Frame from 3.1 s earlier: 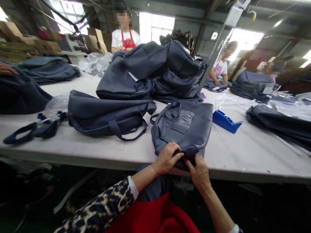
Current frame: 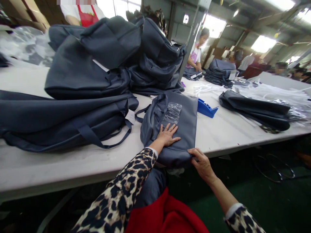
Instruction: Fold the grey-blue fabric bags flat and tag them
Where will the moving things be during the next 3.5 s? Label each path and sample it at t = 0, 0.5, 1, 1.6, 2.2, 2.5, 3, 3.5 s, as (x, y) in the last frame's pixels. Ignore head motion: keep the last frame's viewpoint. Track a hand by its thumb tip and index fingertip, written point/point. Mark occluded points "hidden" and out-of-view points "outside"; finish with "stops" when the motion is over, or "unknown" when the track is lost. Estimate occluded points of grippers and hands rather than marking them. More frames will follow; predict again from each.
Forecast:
grey-blue fabric bag with plastic-covered patch: (170, 126) (171, 126) (175, 128) (177, 129) (186, 133) (186, 132) stops
left hand: (181, 138)/(178, 127) (182, 140)/(178, 129) (183, 139)/(181, 133) (161, 139)/(158, 137) (177, 159)/(175, 156) (188, 160)/(187, 152) (188, 160)/(186, 155) (175, 149)/(176, 144)
right hand: (193, 158)/(188, 153) (192, 164)/(190, 154) (189, 165)/(188, 154) (197, 162)/(196, 150) (185, 159)/(183, 149) (186, 156)/(185, 147) (191, 157)/(189, 146) (192, 155)/(190, 146)

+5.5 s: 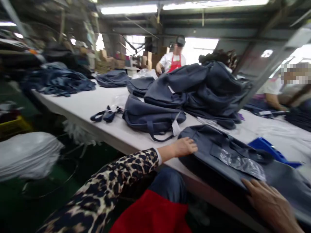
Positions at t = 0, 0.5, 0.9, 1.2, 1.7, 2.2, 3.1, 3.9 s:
grey-blue fabric bag with plastic-covered patch: (238, 170) (251, 178) (260, 182) (265, 180) (269, 177) outside (302, 194) (274, 176)
left hand: (194, 152)/(196, 153) (191, 168)/(199, 156) (207, 162)/(206, 161) (217, 169)/(220, 150) (216, 160)/(224, 151) (248, 177)/(267, 180) (244, 170)/(254, 179) (240, 168)/(238, 165)
right hand: (247, 190)/(242, 184) (232, 194)/(232, 179) (218, 179)/(217, 163) (230, 168)/(227, 161) (286, 200)/(279, 178) outside outside (291, 181)/(287, 178)

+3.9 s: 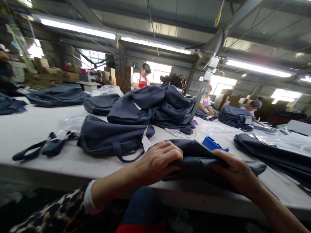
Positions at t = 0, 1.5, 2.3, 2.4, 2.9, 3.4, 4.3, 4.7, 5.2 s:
grey-blue fabric bag with plastic-covered patch: (199, 163) (204, 161) (200, 161) (200, 161) (196, 171) (196, 173) (191, 173) (187, 176) (195, 169)
left hand: (180, 165)/(180, 163) (193, 168)/(191, 158) (182, 165)/(179, 161) (181, 165)/(179, 161) (164, 168)/(164, 162) (169, 177)/(169, 164) (161, 172)/(162, 163) (139, 169)/(140, 166) (150, 156)/(150, 152)
right hand: (208, 162)/(209, 161) (213, 171)/(212, 166) (204, 171)/(212, 167) (204, 171)/(212, 167) (198, 184)/(199, 181) unknown

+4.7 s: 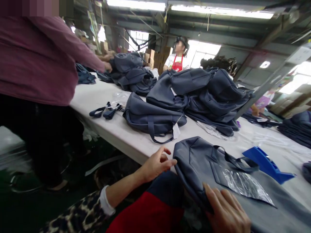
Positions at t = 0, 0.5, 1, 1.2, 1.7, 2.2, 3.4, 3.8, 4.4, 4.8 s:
grey-blue fabric bag with plastic-covered patch: (236, 191) (242, 184) (239, 184) (240, 184) (227, 167) (215, 164) (213, 166) stops
left hand: (175, 157)/(173, 153) (183, 147)/(183, 142) (180, 152)/(175, 144) (181, 150)/(177, 143) (188, 140)/(189, 132) (211, 176)/(217, 166) (232, 198)/(234, 184) (233, 197)/(236, 182) (231, 196)/(236, 174) (228, 192)/(232, 167)
right hand: (208, 201)/(204, 185) (193, 168)/(189, 158) (191, 181)/(187, 167) (216, 204)/(213, 184) (211, 182)/(204, 170) (232, 183)/(229, 171) (242, 192)/(243, 182) (231, 165)/(228, 161) (215, 155)/(219, 158) (217, 153)/(215, 153)

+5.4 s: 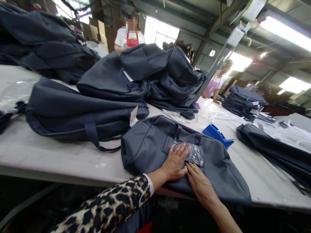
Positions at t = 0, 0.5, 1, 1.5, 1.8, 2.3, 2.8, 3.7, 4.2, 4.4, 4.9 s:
grey-blue fabric bag with plastic-covered patch: (184, 159) (183, 159) (184, 160) (183, 159) (184, 159) (188, 161) (185, 162) (183, 162) (182, 160) (183, 162) (178, 163)
left hand: (186, 168)/(189, 147) (183, 162)/(184, 143) (184, 159)/(185, 145) (188, 157)/(186, 148) (190, 161)/(185, 148) (184, 160)/(186, 147) (187, 155)/(183, 142) (176, 130)/(174, 127) (181, 124)/(177, 123) (180, 124)/(174, 124) (171, 134)/(168, 135)

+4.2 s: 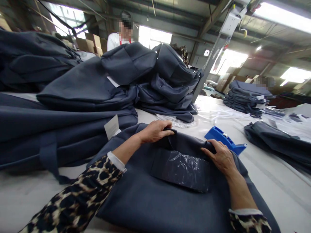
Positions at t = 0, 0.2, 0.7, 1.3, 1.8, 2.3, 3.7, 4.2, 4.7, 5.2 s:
grey-blue fabric bag with plastic-covered patch: (180, 184) (180, 189) (175, 190) (177, 190) (173, 193) (202, 196) (181, 166) (184, 165) (184, 161) (182, 165)
left hand: (173, 133)/(169, 133) (171, 134)/(165, 134) (161, 149)/(158, 150) (160, 152)/(157, 151) (159, 153)/(154, 146) (182, 124)/(171, 114) (146, 193)/(152, 195) (161, 169)/(172, 160) (151, 159)/(156, 157) (150, 167)/(164, 162)
right hand: (202, 148)/(206, 144) (207, 146)/(213, 149) (204, 153)/(207, 159) (200, 156)/(206, 159) (199, 158)/(201, 158) (255, 158)/(247, 154) (202, 203)/(189, 187) (209, 176)/(203, 175) (205, 175)/(200, 176) (217, 218)/(212, 196)

